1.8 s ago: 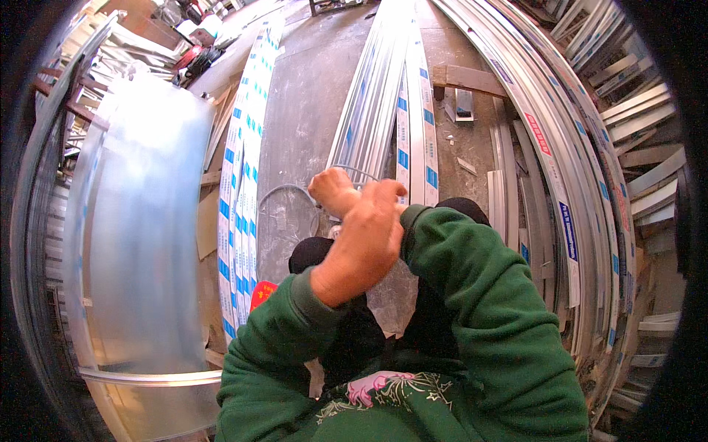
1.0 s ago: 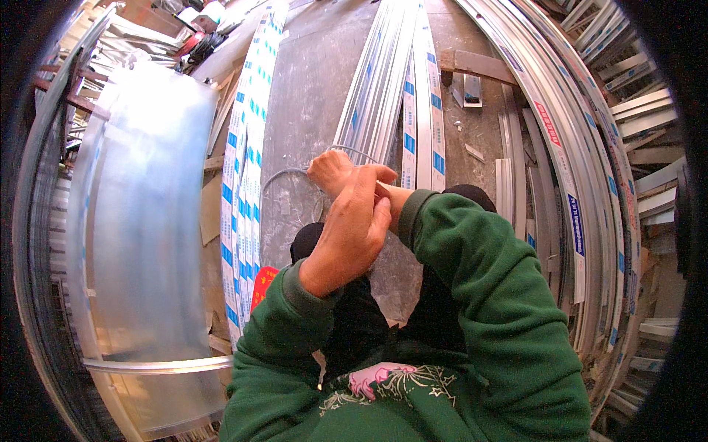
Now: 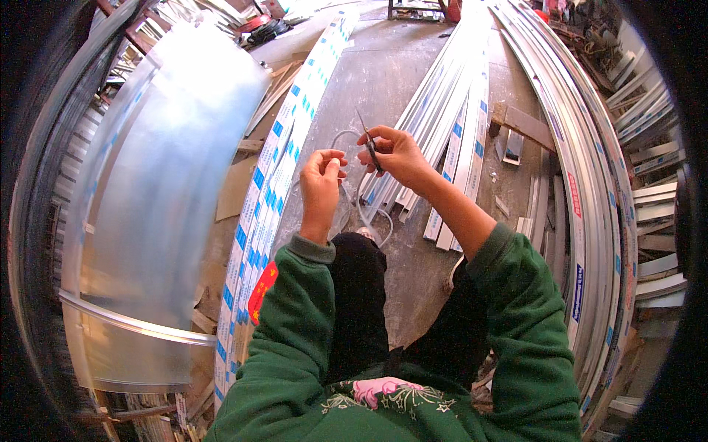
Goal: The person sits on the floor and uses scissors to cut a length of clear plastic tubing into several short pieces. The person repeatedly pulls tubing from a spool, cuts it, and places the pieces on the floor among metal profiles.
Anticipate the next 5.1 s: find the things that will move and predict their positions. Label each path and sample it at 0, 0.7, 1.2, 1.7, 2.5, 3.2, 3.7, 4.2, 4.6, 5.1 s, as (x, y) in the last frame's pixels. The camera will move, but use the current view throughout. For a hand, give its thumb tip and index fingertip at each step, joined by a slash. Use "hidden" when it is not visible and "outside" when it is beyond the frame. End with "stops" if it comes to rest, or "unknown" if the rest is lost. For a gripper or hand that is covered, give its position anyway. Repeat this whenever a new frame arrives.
black-handled scissors: (371, 147) (476, 119) (482, 210) (480, 212) (483, 182) (474, 145) (474, 151) (463, 150) (460, 165) (459, 192)
grey translucent plastic tubing: (348, 193) (368, 178) (398, 209) (381, 209) (384, 201) (381, 189) (381, 191) (378, 197) (376, 212) (378, 207)
grooved aluminum profile with blue labels: (476, 144) (476, 144) (476, 144) (476, 144) (462, 125) (449, 126) (450, 130) (447, 141) (446, 153) (442, 162)
aluminum profile with blue labels: (455, 144) (455, 144) (455, 144) (455, 144) (453, 136) (452, 159) (461, 183) stops
left hand: (337, 155)/(344, 156) (335, 104)/(342, 99) (418, 169)/(418, 176) (438, 228)/(434, 230) (459, 224)/(443, 215) (442, 223)/(435, 210) (434, 231)/(432, 217) (431, 218)/(424, 209) (425, 223)/(417, 220) (429, 207)/(417, 206)
right hand: (360, 157)/(360, 147) (467, 112)/(459, 105) (481, 211)/(484, 205) (476, 213)/(480, 209) (475, 177)/(477, 178) (463, 139)/(469, 142) (463, 147)/(470, 149) (454, 144)/(460, 146) (453, 159)/(458, 161) (451, 191)/(455, 189)

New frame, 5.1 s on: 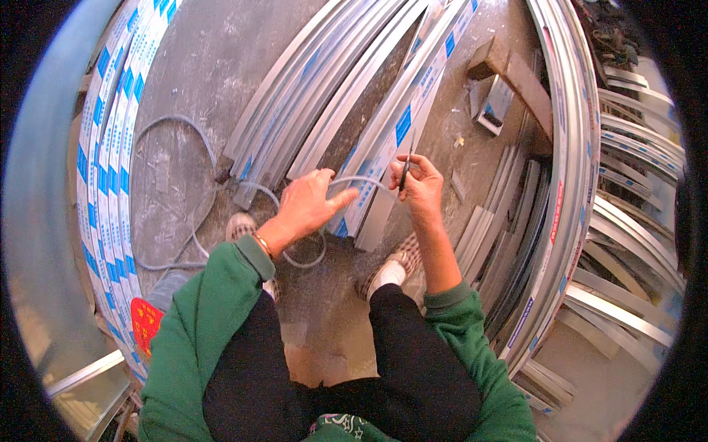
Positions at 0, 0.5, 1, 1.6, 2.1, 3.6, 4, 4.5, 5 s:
black-handled scissors: (406, 168) (402, 201) (372, 212) (350, 232) (356, 229) stops
grooved aluminum profile with blue labels: (387, 110) (365, 148) stops
left hand: (351, 193)/(329, 179) (345, 237)/(346, 252) (344, 239)/(348, 250) (332, 256)/(332, 259) (303, 245)/(299, 240) (307, 238)/(300, 238) stops
right hand: (393, 166)/(398, 159) (394, 196)/(399, 187) (356, 222)/(363, 209) (338, 242)/(342, 225) (343, 237)/(346, 225) stops

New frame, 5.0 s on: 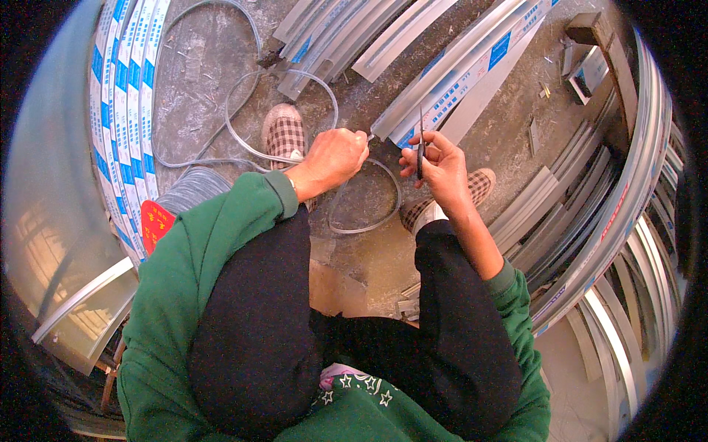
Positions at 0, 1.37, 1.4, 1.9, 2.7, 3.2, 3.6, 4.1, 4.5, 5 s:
black-handled scissors: (420, 151) (394, 161) (393, 161) (394, 159) (430, 129) (408, 149) (471, 90) (441, 123) (415, 143) (472, 82)
left hand: (365, 148)/(353, 147) (372, 141)/(359, 145) (372, 142)/(359, 145) (371, 141)/(359, 146) (376, 142)/(367, 114) (392, 137)/(380, 115) stops
right hand: (405, 151)/(409, 143) (391, 161)/(387, 174) (391, 160)/(386, 174) (391, 160)/(381, 168) (427, 118)/(412, 132) (410, 141)/(397, 152) (467, 74)/(452, 81) (443, 112)/(425, 125) (419, 132)/(401, 145) (474, 65)/(458, 76)

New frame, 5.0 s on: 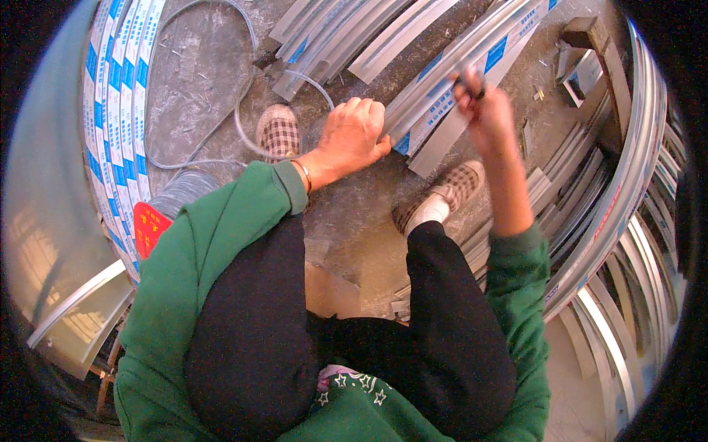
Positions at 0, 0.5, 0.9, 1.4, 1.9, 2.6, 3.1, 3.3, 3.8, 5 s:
black-handled scissors: (468, 85) (436, 126) (410, 142) (494, 46) (474, 78) (413, 142) (434, 115) (465, 86) (516, 28) outside
grey translucent plastic tubing: (310, 81) (303, 82) (302, 82) (245, 92) (244, 96) (244, 95) (245, 91) (246, 85) (242, 87) (239, 80)
grooved aluminum profile with blue labels: (445, 69) (445, 67) (444, 67) (444, 69) (442, 72) (445, 69) (445, 63) (465, 53) (498, 24) outside
left hand: (385, 138)/(375, 120) (385, 139)/(372, 119) (388, 137)/(372, 118) (384, 137)/(373, 119) (352, 131)/(356, 120) (387, 139)/(367, 126) (383, 134)/(368, 127) (389, 142)/(372, 129) (401, 137)/(382, 114) (252, 212)/(240, 182)
right hand: (470, 68)/(454, 79) (439, 114)/(420, 127) (414, 130)/(397, 141) (495, 36)/(484, 40) (480, 69)/(456, 74) (417, 132)/(399, 143) (434, 106)/(418, 115) (467, 73)/(451, 82) (515, 11)/(504, 21) unknown

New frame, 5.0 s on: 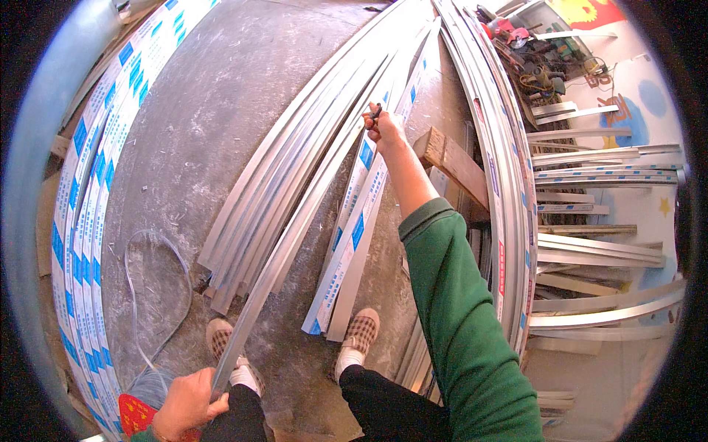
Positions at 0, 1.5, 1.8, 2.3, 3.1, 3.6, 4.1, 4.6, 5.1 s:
black-handled scissors: (374, 114) (364, 258) (364, 256) (333, 339) (311, 345) (312, 323) (320, 324) stops
grey translucent plastic tubing: (188, 304) (167, 320) (163, 329) (177, 345) (176, 346) (181, 348) (191, 334) stops
grooved aluminum profile with blue labels: (326, 177) (354, 198) (354, 200) (332, 248) stops
left hand: (229, 400)/(212, 381) (295, 348)/(278, 341) (308, 326)/(291, 318) (279, 332)/(278, 324) (285, 346)/(282, 349) (297, 344)/(297, 344) (291, 359)/(290, 356) (296, 352)/(296, 355) (294, 346)/(297, 348)
right hand: (372, 102)/(366, 111) (368, 248)/(353, 257) (369, 245)/(354, 254) (326, 341)/(330, 345) (305, 351)/(315, 353) (306, 335)/(301, 321) (312, 333)/(310, 323) stops

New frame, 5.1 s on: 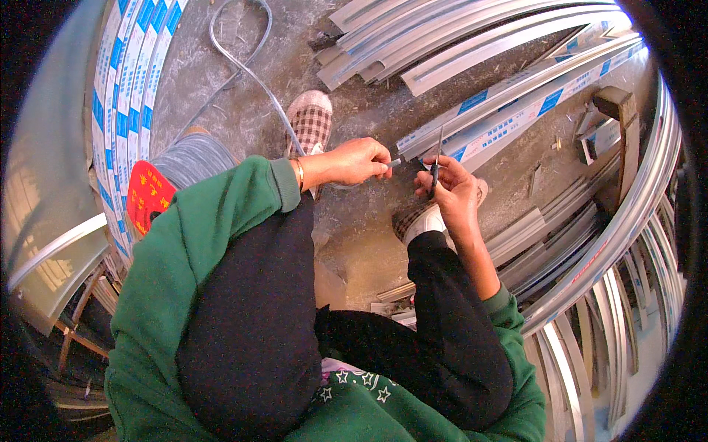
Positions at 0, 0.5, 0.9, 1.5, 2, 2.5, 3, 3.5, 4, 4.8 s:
black-handled scissors: (436, 168) (436, 168) (438, 169) (437, 169) (436, 168) (437, 162) (432, 156) (432, 148) stops
grey translucent plastic tubing: (274, 105) (255, 115) stops
right hand: (420, 173)/(424, 161) (421, 174)/(424, 162) (422, 176)/(425, 163) (421, 174)/(425, 163) (421, 173)/(424, 162) (425, 167)/(432, 153) (424, 159)/(429, 140) (423, 155)/(427, 139) stops

